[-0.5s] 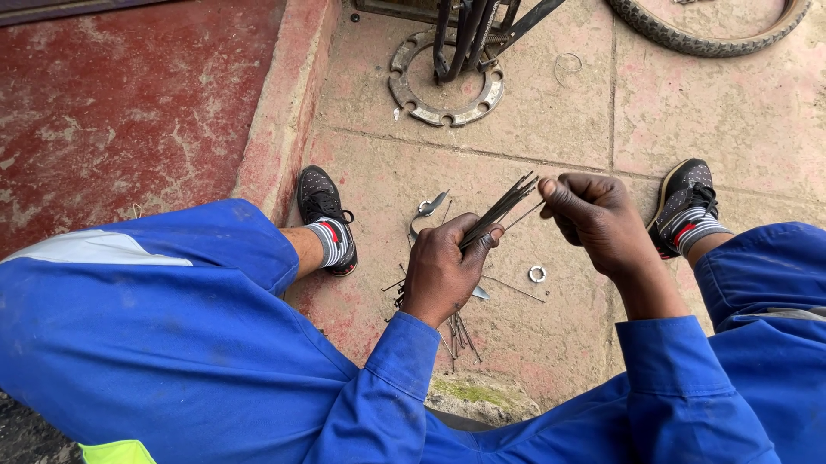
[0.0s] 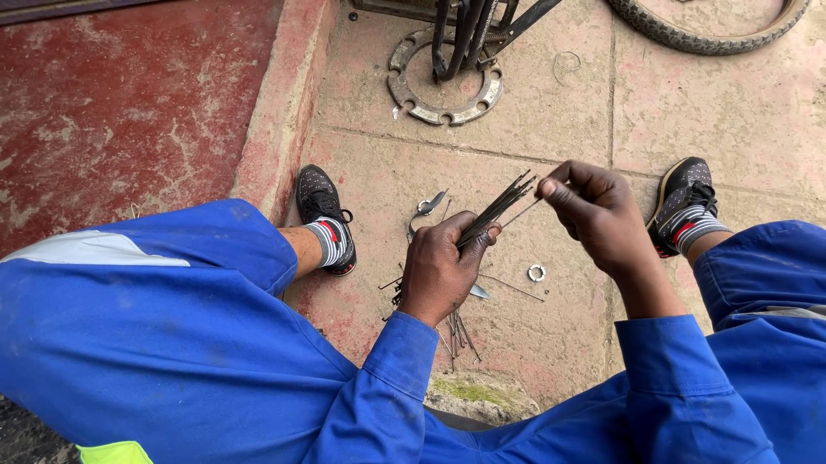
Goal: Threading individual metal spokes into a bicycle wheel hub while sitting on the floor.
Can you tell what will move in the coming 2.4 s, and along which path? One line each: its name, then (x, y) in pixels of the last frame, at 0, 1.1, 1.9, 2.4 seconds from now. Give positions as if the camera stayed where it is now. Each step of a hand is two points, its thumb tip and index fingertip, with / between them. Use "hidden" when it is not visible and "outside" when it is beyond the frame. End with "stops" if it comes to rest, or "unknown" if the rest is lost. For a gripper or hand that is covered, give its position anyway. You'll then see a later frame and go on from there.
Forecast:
right hand: (543, 180)/(545, 198) (546, 168)/(543, 214) (548, 165)/(536, 217) (562, 160)/(552, 217)

